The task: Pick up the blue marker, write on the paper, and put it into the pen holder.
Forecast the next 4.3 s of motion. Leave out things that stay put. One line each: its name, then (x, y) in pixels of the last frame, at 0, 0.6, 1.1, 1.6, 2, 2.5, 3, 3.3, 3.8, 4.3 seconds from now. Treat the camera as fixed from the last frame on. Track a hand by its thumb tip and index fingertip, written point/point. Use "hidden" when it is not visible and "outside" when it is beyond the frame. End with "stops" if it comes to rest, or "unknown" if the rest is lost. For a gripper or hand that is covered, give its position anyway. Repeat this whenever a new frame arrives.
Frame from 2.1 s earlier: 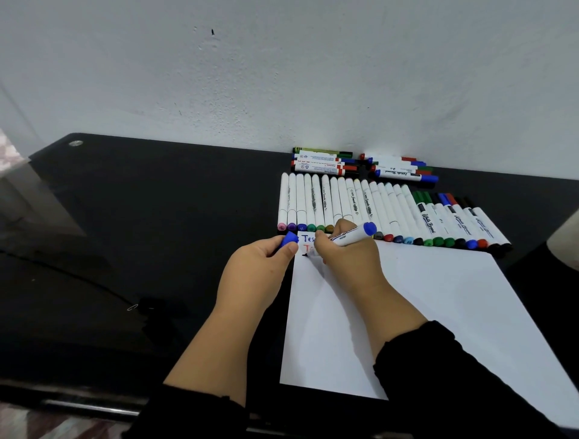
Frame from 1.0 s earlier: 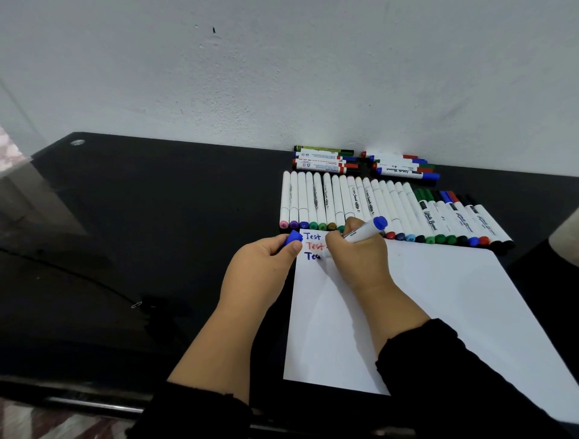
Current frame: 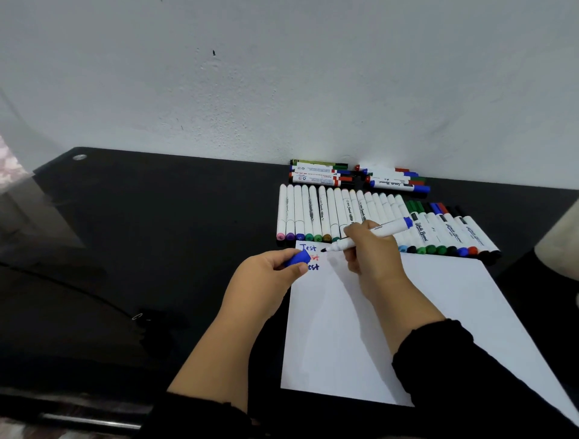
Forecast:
blue-capped white marker: (368, 235) (368, 247) (371, 246) (362, 232) (434, 229) outside outside outside outside outside
left hand: (304, 258)/(296, 240) (333, 263)/(327, 242) (333, 258)/(330, 246) (329, 249)/(324, 233) (406, 231)/(399, 218) (491, 236)/(468, 208) (469, 249)/(450, 219) (467, 247)/(449, 217) (465, 246)/(445, 218) (462, 240)/(442, 217)
right hand: (348, 233)/(360, 239) (359, 211)/(356, 243) (352, 237)/(368, 243) (379, 220)/(397, 224) (431, 246)/(424, 224) outside outside outside outside outside

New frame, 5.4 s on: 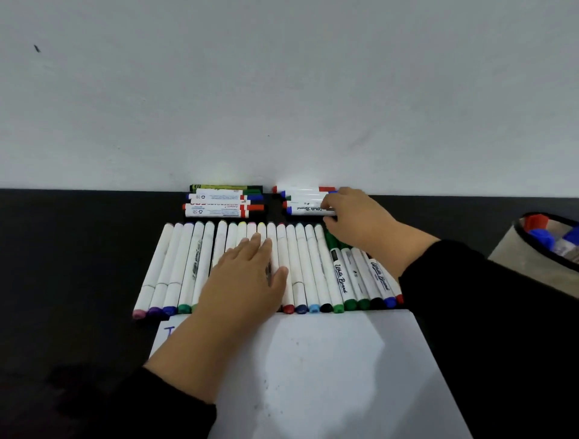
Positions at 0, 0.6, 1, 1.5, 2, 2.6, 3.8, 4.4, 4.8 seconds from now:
blue-capped white marker: (318, 211) (315, 209) (322, 206) (261, 289) (220, 377) (219, 365) (237, 336) (212, 361) (197, 372)
left hand: (283, 257)/(270, 223) (284, 262)/(271, 227) (291, 245)/(280, 214) (253, 355)/(253, 365) (191, 437)/outside (185, 435)/(193, 420) (108, 431)/(117, 376) (95, 377)/(107, 335) (102, 378)/(112, 336)
right hand: (326, 212)/(322, 201) (322, 206)/(318, 197) (315, 205)/(315, 189) (264, 285)/(253, 290) (192, 351)/(197, 387) (199, 341)/(197, 365) (201, 316)/(205, 328) (185, 348)/(197, 378) (165, 351)/(175, 383)

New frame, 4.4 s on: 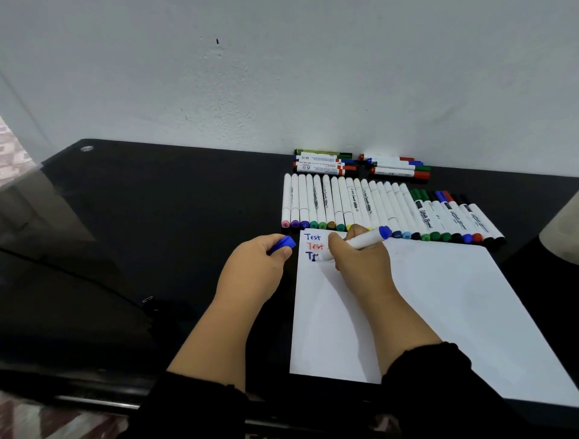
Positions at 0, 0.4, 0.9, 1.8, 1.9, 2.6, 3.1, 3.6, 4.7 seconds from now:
blue-capped white marker: (355, 243) (346, 247) (353, 247) (358, 246) (360, 246) (381, 235) (382, 238) (396, 242) outside
left hand: (285, 243)/(280, 226) (288, 244)/(282, 227) (290, 246)/(285, 229) (293, 246)/(288, 229) (293, 247)/(288, 230) (319, 258)/(318, 239) (341, 253)/(341, 252) (359, 255)/(358, 250) (474, 210)/(449, 186)
right hand: (334, 236)/(347, 249) (322, 235)/(336, 248) (332, 241)/(348, 251) (340, 243)/(355, 252) (342, 244)/(357, 251) (355, 228)/(369, 238) (362, 220)/(372, 236) (381, 232)/(386, 237) outside

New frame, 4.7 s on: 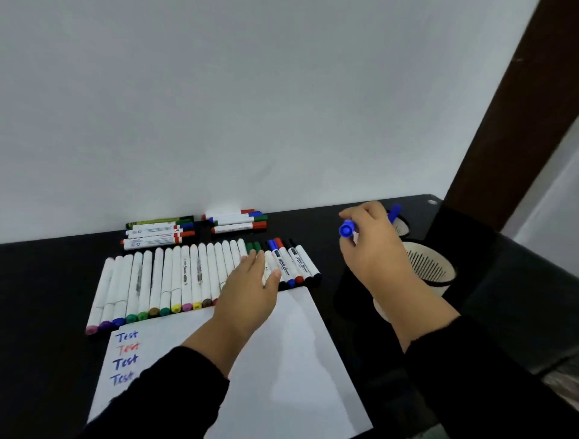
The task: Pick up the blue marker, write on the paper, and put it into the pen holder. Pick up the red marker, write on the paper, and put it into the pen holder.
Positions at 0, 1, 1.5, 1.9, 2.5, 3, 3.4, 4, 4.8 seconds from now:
blue-capped white marker: (349, 232) (375, 216) (376, 223) (368, 223) (373, 226) (378, 230) stops
red-capped white marker: (239, 227) (239, 227) (239, 227) (239, 227) (239, 227) (239, 227) (237, 227) (241, 222) (194, 312)
left hand: (277, 264)/(260, 243) (282, 282)/(266, 258) (278, 279)/(261, 260) (279, 280)/(263, 257) (242, 275)/(228, 254) (221, 274)/(212, 246) (219, 275)/(213, 245) (230, 270)/(216, 245) (175, 363)/(178, 364)
right hand: (345, 229)/(341, 211) (365, 214)/(374, 215) (370, 216)/(377, 216) (372, 222)/(376, 227) (314, 210)/(322, 214) (246, 225)/(248, 219) (248, 223)/(240, 219) (242, 226)/(242, 217) (174, 294)/(171, 316)

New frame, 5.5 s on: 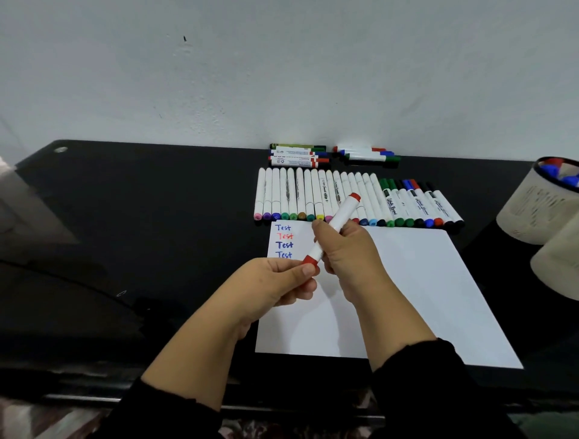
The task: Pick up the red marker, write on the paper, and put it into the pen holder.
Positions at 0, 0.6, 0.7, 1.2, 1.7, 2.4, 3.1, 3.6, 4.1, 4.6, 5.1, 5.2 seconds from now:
red-capped white marker: (330, 232) (318, 238) (318, 238) (311, 237) (304, 238) (334, 217) (317, 239) (316, 242) (318, 242) stops
left hand: (315, 265)/(322, 273) (303, 264)/(307, 275) (301, 265)/(305, 279) (292, 262)/(296, 269) (286, 262)/(287, 266) (271, 258)/(275, 268) (249, 234)/(247, 228) (253, 238)/(252, 232) (251, 237)/(250, 231) (255, 239)/(255, 232) stops
right hand: (313, 220)/(317, 233) (307, 227)/(306, 240) (306, 228)/(305, 240) (301, 228)/(298, 240) (293, 228)/(289, 239) (323, 196)/(317, 220) (296, 231)/(309, 246) (293, 235)/(306, 250) (296, 239)/(309, 251) (301, 239)/(314, 252) (307, 239)/(319, 250) (305, 239)/(319, 249)

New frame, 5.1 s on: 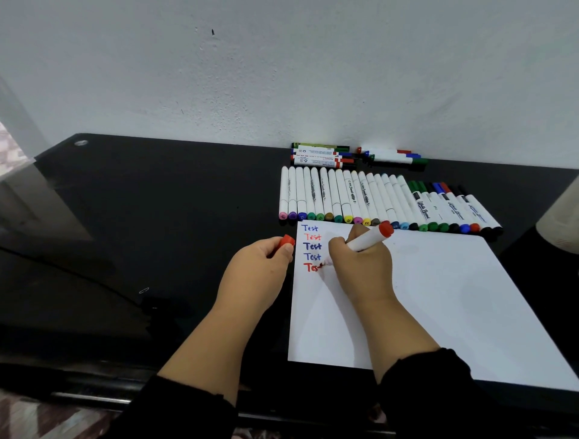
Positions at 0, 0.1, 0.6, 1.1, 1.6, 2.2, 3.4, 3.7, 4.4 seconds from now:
red-capped white marker: (360, 243) (358, 243) (375, 236) (366, 232) (381, 228) (389, 226) outside outside outside
left hand: (288, 240)/(283, 231) (288, 241)/(283, 230) (308, 256)/(305, 237) (328, 249)/(320, 230) (349, 243)/(351, 243) (352, 241)/(360, 243) (459, 226)/(439, 198) (457, 229)/(438, 201) (452, 227)/(438, 199)
right hand: (339, 240)/(355, 251) (338, 240)/(355, 251) (350, 229)/(362, 237) (349, 204)/(351, 230) (362, 219)/(364, 221) (367, 216)/(372, 224) outside outside outside

